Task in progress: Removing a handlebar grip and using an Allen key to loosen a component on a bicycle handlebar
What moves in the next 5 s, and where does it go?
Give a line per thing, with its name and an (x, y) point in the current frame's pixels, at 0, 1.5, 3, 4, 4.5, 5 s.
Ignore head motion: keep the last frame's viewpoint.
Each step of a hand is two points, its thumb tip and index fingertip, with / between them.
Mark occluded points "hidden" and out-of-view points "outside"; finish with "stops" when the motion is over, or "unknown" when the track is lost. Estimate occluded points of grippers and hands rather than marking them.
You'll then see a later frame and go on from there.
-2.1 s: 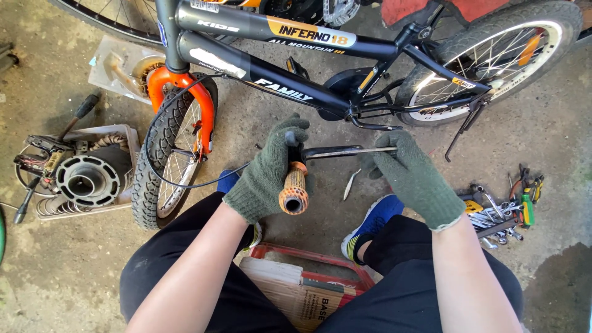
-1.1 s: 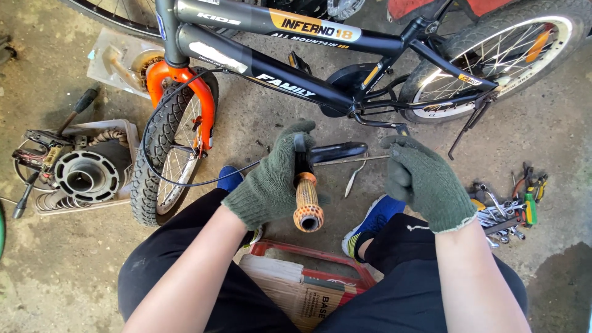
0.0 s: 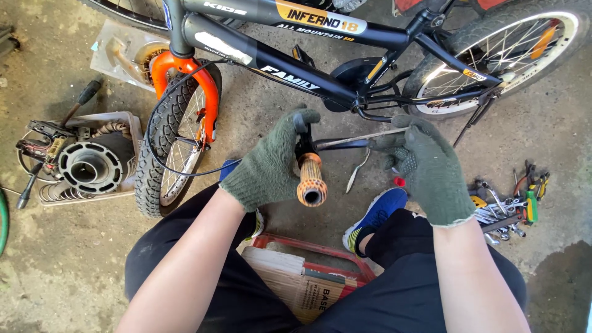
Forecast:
long silver Allen key: (365, 137) (357, 147) (365, 148) (355, 146) (359, 148) (399, 133)
left hand: (322, 158)/(318, 110) (321, 162)/(313, 116) (327, 164)/(319, 121) (317, 177)/(314, 127) (322, 169)/(314, 124) (327, 157)/(316, 119)
right hand: (411, 131)/(400, 122) (383, 146)/(382, 144) (408, 116)/(396, 112) (405, 168)/(389, 149) (395, 153)/(390, 132) (402, 145)/(391, 122)

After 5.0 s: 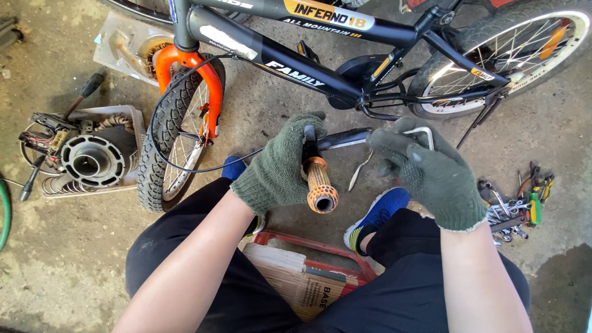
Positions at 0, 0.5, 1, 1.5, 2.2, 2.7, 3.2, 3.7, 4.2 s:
black handlebar with orange grip and brake lever: (315, 163) (320, 164) (323, 165) (325, 166) (332, 173) (329, 173) (329, 174) (328, 166) (324, 163)
long silver Allen key: (407, 132) (409, 120) (372, 206) (370, 204) (365, 218) (363, 211) hidden hidden hidden
left hand: (333, 156)/(322, 118) (331, 180)/(326, 124) (329, 185)/(331, 125) (335, 181)/(337, 121) (353, 183)/(356, 122) (359, 180)/(361, 120) (366, 174)/(365, 113) (306, 170)/(316, 116) (331, 174)/(312, 144)
right hand: (410, 145)/(400, 121) (405, 129)/(400, 123) (345, 166)/(334, 151) (337, 153)/(331, 154) (345, 160)/(339, 154) (346, 174)/(336, 153) (339, 155)/(321, 153) (329, 170)/(330, 154) (325, 165)/(324, 152)

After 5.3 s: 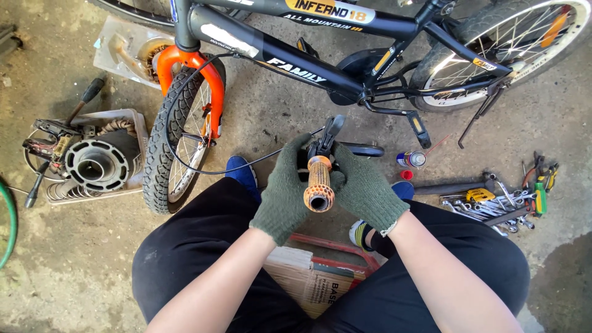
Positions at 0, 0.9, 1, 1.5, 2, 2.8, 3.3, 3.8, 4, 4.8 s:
black handlebar with orange grip and brake lever: (319, 162) (306, 150) (308, 151) (311, 153) (315, 156) (319, 157) (323, 159) (323, 160) (325, 161) (319, 157)
long silver Allen key: hidden (400, 211) (396, 214) (377, 211) (358, 207) (330, 200) (334, 205) (336, 199) (337, 206) (324, 208)
left hand: (337, 184)/(310, 142) (317, 158)/(304, 125) (320, 158)/(305, 125) (325, 162)/(303, 125) (328, 165)/(312, 130) (333, 166)/(314, 132) (338, 169)/(319, 134) (338, 169)/(320, 133) (340, 169)/(321, 137) (329, 166)/(314, 133)
right hand: (327, 175)/(320, 151) (381, 149)/(373, 138) (382, 155)/(374, 141) (342, 141)/(342, 127) (339, 144)/(334, 135) (338, 152)/(338, 146) (341, 150)/(342, 147) (347, 159)/(342, 147) (338, 154)/(339, 150) (347, 170)/(344, 150)

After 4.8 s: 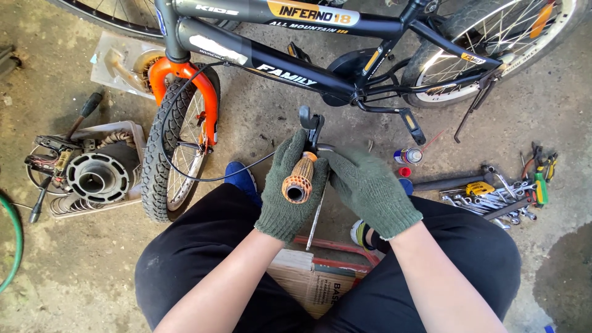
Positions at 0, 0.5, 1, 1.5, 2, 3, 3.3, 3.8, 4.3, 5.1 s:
long silver Allen key: (318, 208) (351, 104) (325, 151) (338, 134) (338, 103) (328, 189) (321, 187) (348, 111) (351, 107) (342, 94)
left hand: (320, 166)/(303, 134) (325, 171)/(307, 138) (324, 166)/(302, 134) (323, 166)/(303, 135) (325, 166)/(308, 135) (321, 165)/(302, 135) (324, 168)/(305, 135) (329, 170)/(307, 136) (329, 173)/(304, 130) (318, 168)/(317, 106)
right hand: (339, 169)/(335, 149) (335, 147)/(345, 128) (332, 163)/(331, 145) (339, 156)/(336, 141) (339, 149)/(349, 126) (335, 159)/(334, 147) (333, 164)/(329, 151) (336, 158)/(336, 152) (337, 176)/(329, 158) (334, 144)/(333, 150)

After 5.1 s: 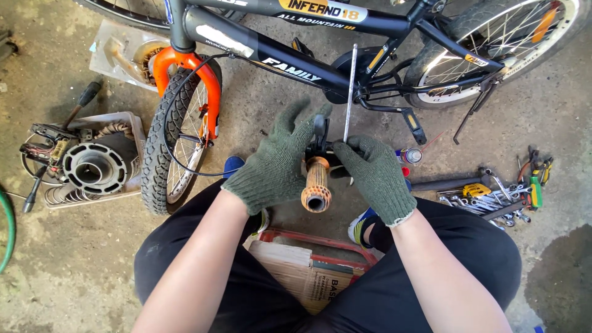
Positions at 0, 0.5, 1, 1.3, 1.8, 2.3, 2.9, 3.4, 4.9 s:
black handlebar with orange grip and brake lever: (317, 164) (318, 168) (318, 169) (319, 171) (323, 174) (321, 173) (322, 173) (321, 173) (328, 179)
long silver Allen key: (350, 95) (343, 102) (381, 103) (378, 152) (362, 154) (378, 144) (361, 188) (351, 212) (342, 120)
left hand: (324, 168)/(325, 106) (337, 162)/(333, 125) (338, 164)/(331, 130) (338, 167)/(329, 136) (332, 190)/(326, 153) (340, 180)/(330, 146) (340, 167)/(328, 131) (339, 172)/(329, 125) (350, 183)/(345, 133)
right hand: (340, 144)/(339, 150) (336, 148)/(336, 149) (347, 147)/(352, 141) (339, 144)/(341, 141) (349, 136)/(347, 121) (344, 135)/(343, 127) (347, 170)/(338, 153) (341, 172)/(336, 153) (347, 167)/(340, 158)

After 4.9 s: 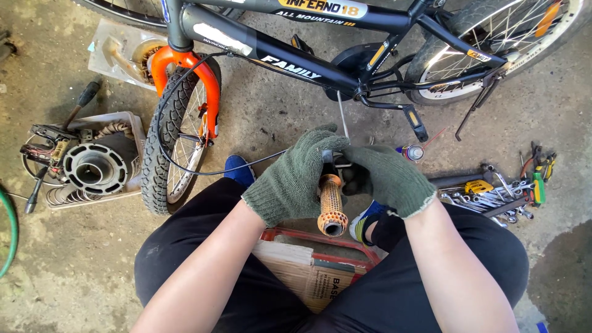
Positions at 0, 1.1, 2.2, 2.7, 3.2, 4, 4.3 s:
black handlebar with orange grip and brake lever: (329, 179) (326, 171) (329, 177) (331, 178) (326, 170) stops
long silver Allen key: (343, 118) (387, 181) (353, 105) (356, 115) (375, 111) (357, 193) (350, 206)
left hand: (351, 182)/(346, 132) (343, 172)/(339, 123) (348, 168)/(343, 121) (351, 180)/(349, 132) (349, 169)/(339, 120) (329, 182)/(330, 131) (337, 174)/(336, 129)
right hand: (348, 166)/(341, 156) (348, 163)/(343, 152) (336, 157)/(343, 134) (342, 155)/(344, 157) (347, 154)/(352, 143) (346, 165)/(346, 152) (338, 178)/(342, 151)

